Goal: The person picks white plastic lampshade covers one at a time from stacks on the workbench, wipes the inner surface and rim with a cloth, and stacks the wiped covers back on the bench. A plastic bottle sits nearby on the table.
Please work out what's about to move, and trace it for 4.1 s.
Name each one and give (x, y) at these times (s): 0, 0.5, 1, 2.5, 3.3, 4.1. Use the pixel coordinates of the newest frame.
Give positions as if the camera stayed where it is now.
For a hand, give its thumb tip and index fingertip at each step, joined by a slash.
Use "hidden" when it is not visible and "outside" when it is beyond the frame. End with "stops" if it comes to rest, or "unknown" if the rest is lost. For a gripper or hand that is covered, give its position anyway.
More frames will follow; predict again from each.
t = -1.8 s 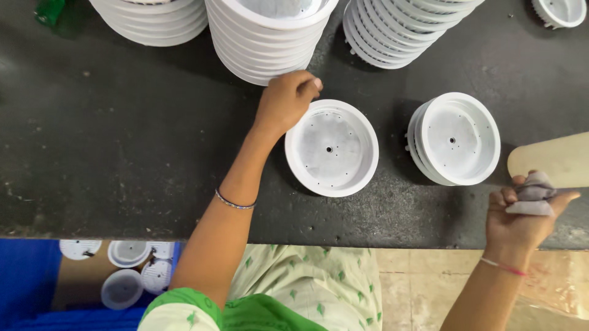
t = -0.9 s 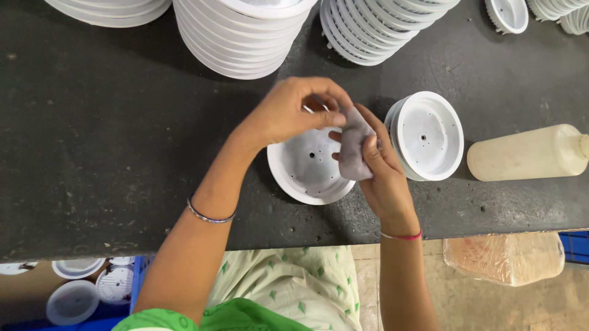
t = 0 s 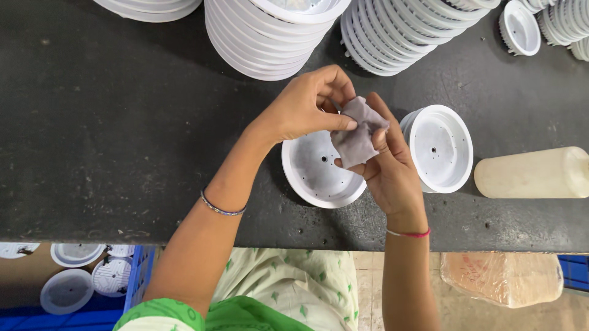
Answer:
grey wiping cloth: (358, 133) (362, 136) (359, 134) (349, 116) (287, 185) (339, 102)
left hand: (352, 128)/(349, 100) (354, 126)/(351, 104) (352, 119)/(352, 103) (311, 131)/(309, 118) (318, 123)/(324, 110) (320, 110)/(313, 98)
right hand: (384, 130)/(371, 99) (386, 134)/(367, 100) (382, 135)/(371, 103) (346, 122)/(349, 102) (314, 190)/(283, 187) (361, 123)/(342, 109)

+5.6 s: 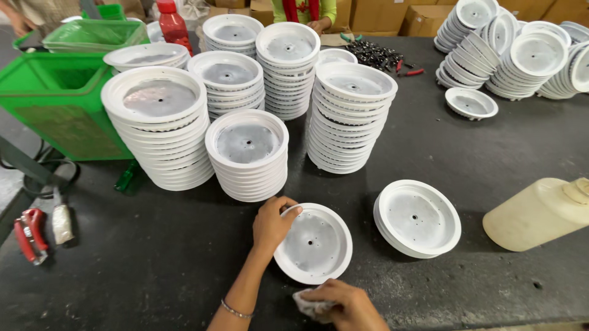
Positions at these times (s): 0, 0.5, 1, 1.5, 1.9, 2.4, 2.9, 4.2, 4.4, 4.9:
grey wiping cloth: (312, 305) (459, 238) (487, 249) (481, 249) (481, 251) (479, 253) (475, 256) (474, 236) (380, 221) (322, 207)
white round lampshade cover: (312, 243) (311, 243) (330, 233) (256, 122) (247, 128) (253, 145) stops
white round lampshade cover: (419, 217) (419, 217) (419, 217) (419, 217) (419, 217) (419, 217) (417, 218) (325, 241) (327, 242) (330, 244)
left hand: (300, 210)/(294, 209) (320, 302)/(320, 276) (321, 272)/(330, 266) (240, 152)/(249, 148) (227, 157)/(238, 151) (286, 192)/(300, 174) (384, 205)/(372, 197) (309, 219)/(302, 210) (317, 230)/(304, 218) (317, 226)/(307, 218)
right hand: (327, 314)/(305, 289) (461, 247)/(463, 231) (489, 253)/(494, 245) (480, 255)/(489, 248) (481, 256)/(490, 245) (478, 256)/(489, 246) (475, 256)/(485, 244) (475, 242)/(477, 226) (381, 226)/(381, 209) (329, 216)/(318, 202)

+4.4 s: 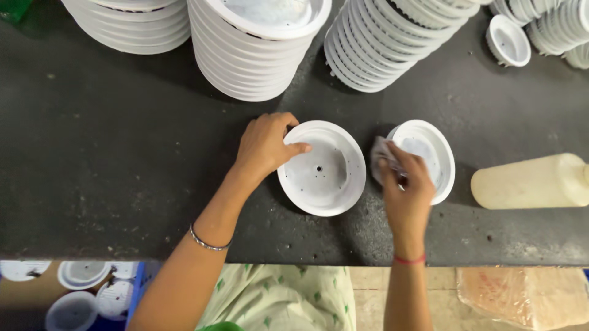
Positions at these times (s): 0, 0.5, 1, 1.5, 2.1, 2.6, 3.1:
grey wiping cloth: (385, 158) (323, 126) (308, 131) (306, 134) (302, 211) (353, 138) (336, 202)
left hand: (308, 150)/(295, 133) (309, 145)/(298, 133) (311, 146)/(302, 133) (300, 134)/(287, 96) (304, 135)/(309, 122) (308, 131)/(304, 123) (304, 128)/(300, 124)
right hand: (384, 164)/(390, 145) (328, 139)/(320, 118) (319, 148)/(310, 126) (321, 150)/(302, 129) (333, 225)/(302, 216) (367, 150)/(351, 140) (355, 216)/(340, 200)

